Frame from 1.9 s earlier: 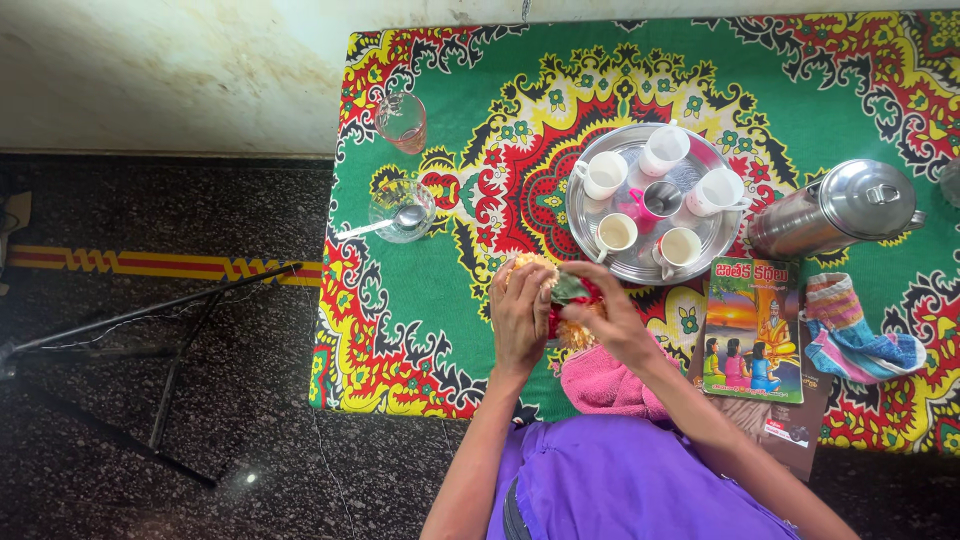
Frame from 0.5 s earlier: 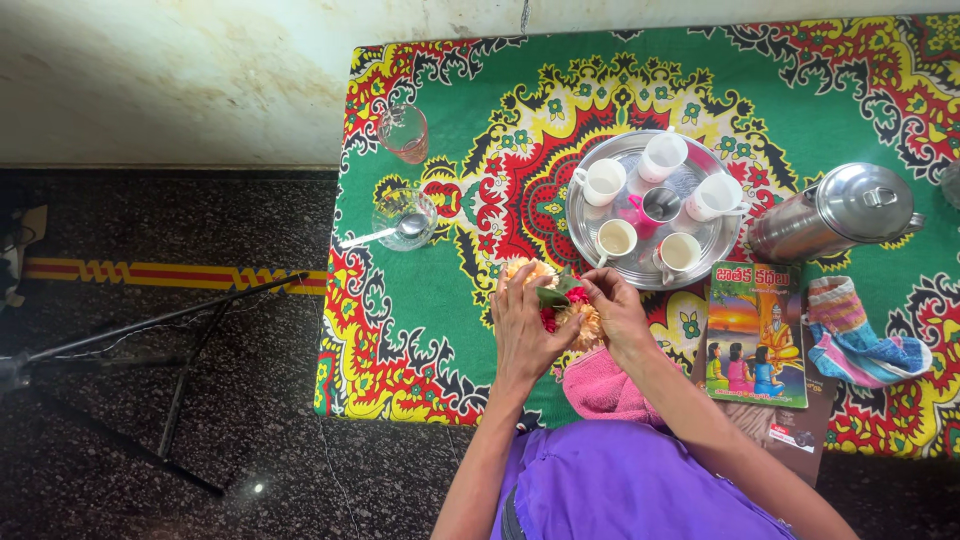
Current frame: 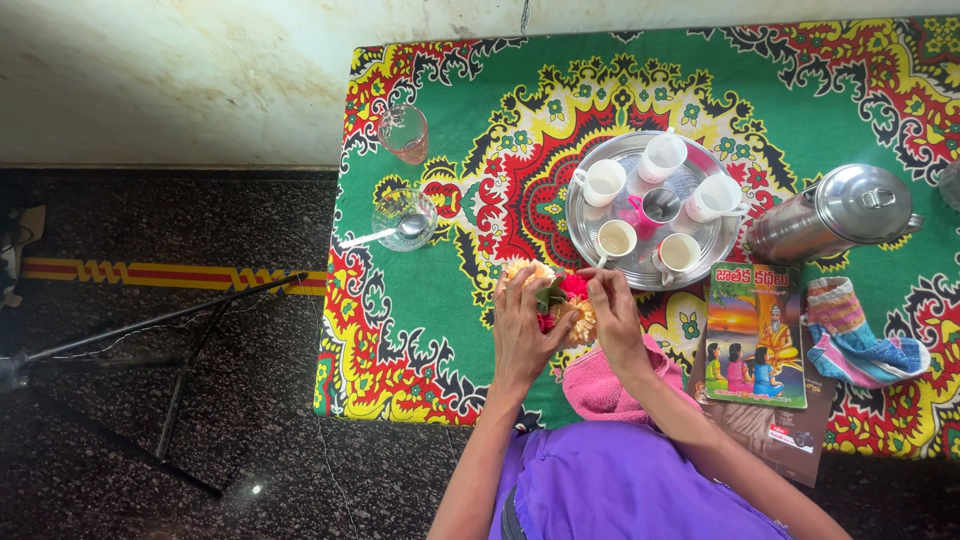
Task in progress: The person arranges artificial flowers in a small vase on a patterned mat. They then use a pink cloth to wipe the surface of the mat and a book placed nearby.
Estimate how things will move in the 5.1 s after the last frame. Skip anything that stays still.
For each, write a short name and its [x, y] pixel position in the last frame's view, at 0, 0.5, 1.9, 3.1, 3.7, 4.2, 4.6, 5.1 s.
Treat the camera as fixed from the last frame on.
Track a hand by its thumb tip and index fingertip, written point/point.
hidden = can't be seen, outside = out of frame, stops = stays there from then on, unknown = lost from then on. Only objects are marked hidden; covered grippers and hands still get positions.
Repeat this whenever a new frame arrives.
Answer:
small vase of artificial flowers: [559, 303] [549, 305] [545, 324] [557, 324] [549, 322] [551, 321] [554, 321] [559, 319]
left hand: [576, 314]/[544, 280] [564, 321]/[545, 297] [537, 348]/[529, 330] [571, 351]/[551, 312] [572, 377]/[511, 298] [475, 314]/[481, 280] [542, 327]/[520, 287] [584, 346]/[555, 293]
right hand: [591, 284]/[588, 282] [556, 319]/[551, 284] [560, 316]/[559, 302] [586, 287]/[568, 296] [574, 289]/[566, 280] [610, 303]/[596, 286] [573, 316]/[573, 283] [574, 321]/[583, 306]

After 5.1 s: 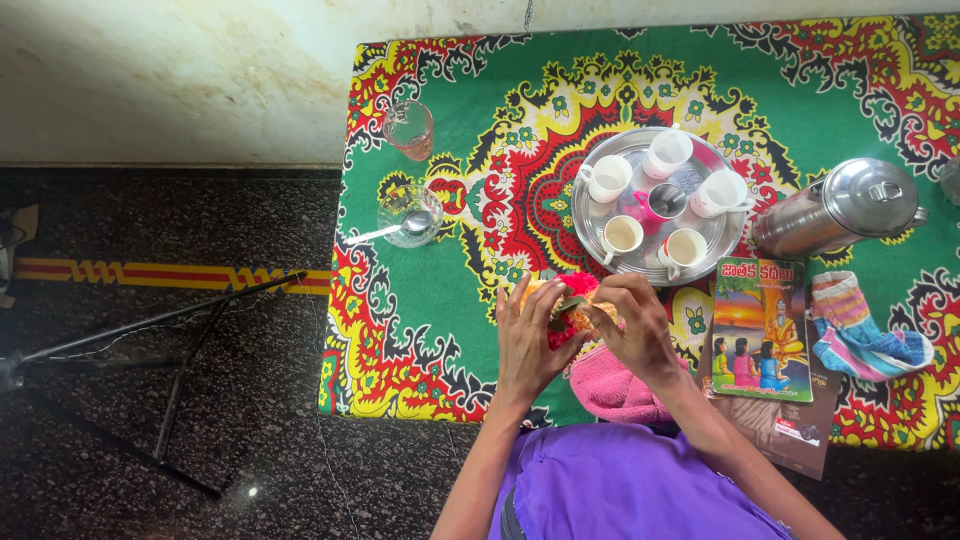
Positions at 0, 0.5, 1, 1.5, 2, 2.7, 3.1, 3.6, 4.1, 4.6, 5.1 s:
small vase of artificial flowers: [567, 310] [563, 309] [565, 309] [543, 317] [564, 317] [560, 318] [564, 314] [567, 313] [557, 318] [546, 267] [616, 202]
left hand: [592, 337]/[563, 285] [586, 337]/[562, 283] [579, 330]/[539, 277] [501, 312]/[518, 312] [538, 314]/[539, 311] [543, 315]/[537, 305] [531, 303]/[509, 273] [544, 316]/[514, 276] [555, 360]/[531, 318] [570, 319]/[531, 269] [615, 261]/[594, 209]
right hand: [582, 313]/[592, 297] [583, 317]/[572, 304] [596, 307]/[597, 291] [545, 320]/[537, 290] [562, 341]/[554, 290] [566, 324]/[555, 302] [596, 310]/[599, 267] [601, 310]/[604, 271] [611, 321]/[602, 302] [566, 334]/[620, 266] [615, 253]/[651, 188]

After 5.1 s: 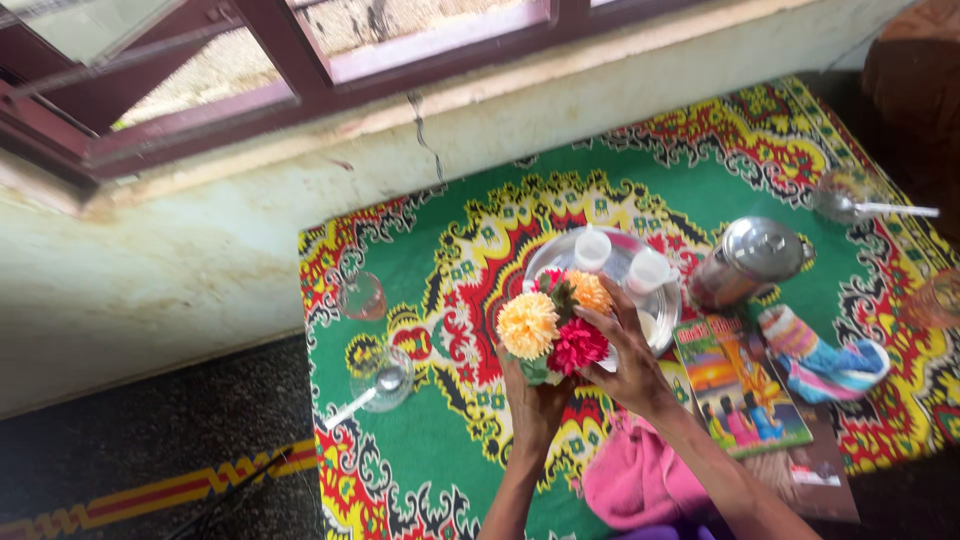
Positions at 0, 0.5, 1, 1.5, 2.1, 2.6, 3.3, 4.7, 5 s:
small vase of artificial flowers: [557, 322] [567, 196] [568, 162] [564, 172] [567, 170] [575, 155] [575, 157] [568, 152] [568, 152]
left hand: [576, 374]/[539, 337] [592, 235]/[556, 198] [581, 189]/[565, 171] [574, 196]/[564, 184] [539, 210]/[526, 180] [570, 132]/[575, 123] [546, 149]/[539, 147] [496, 259]/[487, 246] [546, 365]/[541, 352]
right hand: [573, 369]/[580, 309] [587, 249]/[602, 190] [585, 189]/[592, 156] [580, 193]/[591, 162] [596, 191]/[616, 153] [581, 140]/[582, 125] [593, 143]/[596, 129] [625, 213]/[624, 190] [667, 313]/[656, 288]

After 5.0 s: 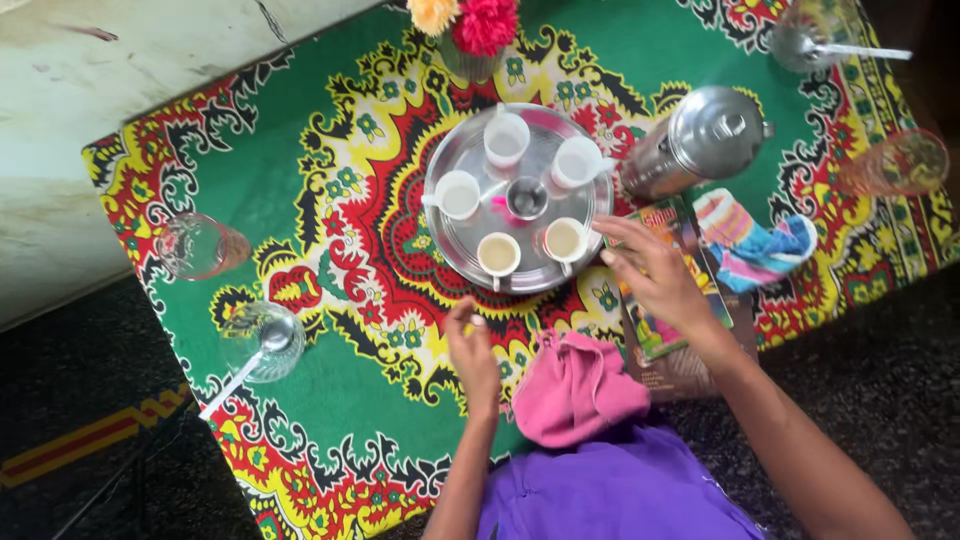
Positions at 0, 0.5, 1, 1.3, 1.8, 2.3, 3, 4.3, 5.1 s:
pink cloth: [578, 390] [590, 392] [567, 394] [567, 394] [567, 394] [567, 394] [567, 394] [567, 394] [614, 399]
steel spoon: [852, 51] [852, 51] [852, 51] [852, 51] [852, 51] [852, 51] [852, 51] outside outside
left hand: [477, 317]/[470, 300] [579, 378]/[581, 356] [650, 331]/[638, 308] [666, 320]/[632, 296] [660, 330]/[633, 306] [664, 318]/[641, 296] [689, 292]/[662, 250] [804, 222]/[760, 162] [611, 377]/[612, 364]
right hand: [611, 256]/[598, 225] [689, 337]/[681, 313] [757, 269]/[756, 247] [906, 220]/[950, 179] [922, 189]/[912, 174] [934, 128]/[933, 108] [845, 16]/[845, 2] outside [775, 291]/[763, 259]

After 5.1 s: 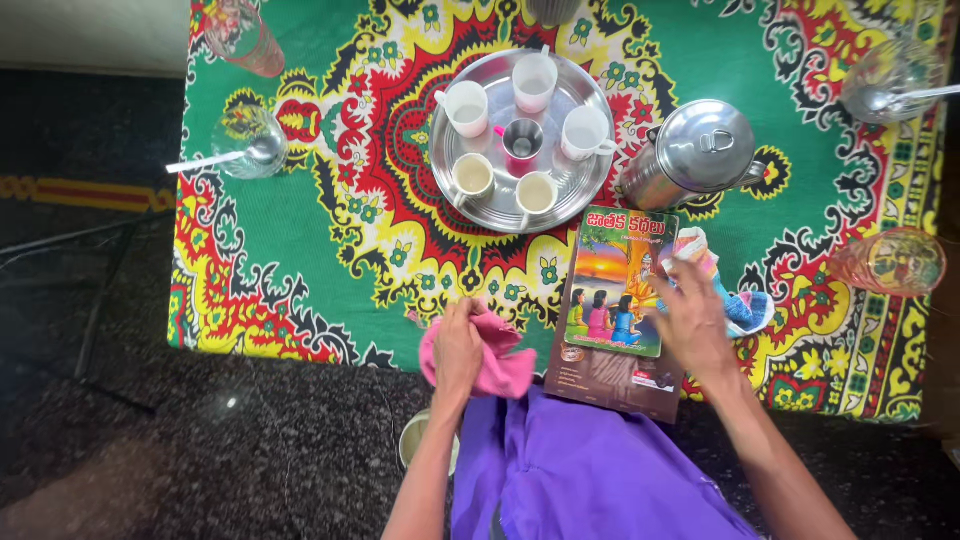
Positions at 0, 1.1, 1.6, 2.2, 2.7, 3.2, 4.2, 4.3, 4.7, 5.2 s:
pink cloth: [483, 354] [483, 337] [441, 333] [354, 267] [365, 210] [271, 302] [350, 279] [353, 282] [378, 166] [390, 97]
left hand: [471, 318]/[478, 309] [451, 327]/[433, 294] [378, 321]/[361, 292] [256, 292]/[236, 270] [209, 294]/[187, 279] [197, 299]/[191, 290] [256, 261]/[235, 239] [279, 249]/[256, 223] [268, 250]/[251, 226] [261, 246]/[243, 222]
right hand: [644, 313]/[646, 278] [478, 356]/[451, 328] [424, 353]/[395, 335] [335, 291]/[309, 268] [344, 238]/[329, 203] [248, 300]/[220, 292] [332, 297]/[309, 286] [333, 293]/[316, 282] [361, 174]/[342, 159] [371, 95]/[359, 84]

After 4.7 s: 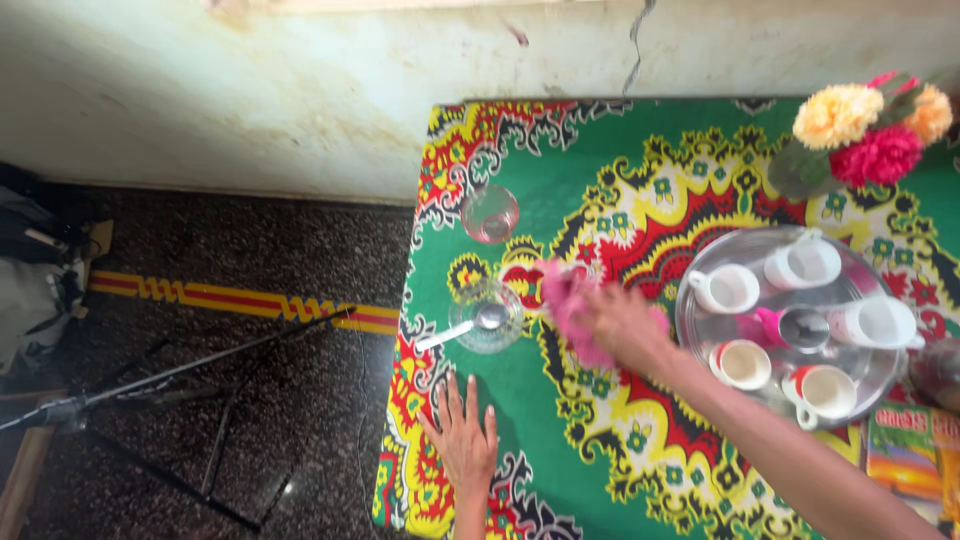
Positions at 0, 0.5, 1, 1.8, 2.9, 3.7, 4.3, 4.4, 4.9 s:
pink cloth: [593, 312] [606, 238] [593, 194] [476, 161] [606, 211] [618, 459] [738, 490] [736, 531] outside
left hand: [488, 405]/[469, 375] [466, 392]/[450, 365] [414, 328]/[399, 308] [403, 314]/[408, 319] [401, 311]/[405, 321] [492, 456]/[476, 420] [624, 503]/[620, 461] stops
right hand: [600, 331]/[576, 313] [609, 248]/[594, 234] [600, 213]/[586, 192] [463, 162]/[461, 137] [596, 240]/[592, 206] [627, 477]/[596, 452] [757, 525]/[723, 481] outside/[718, 512] outside

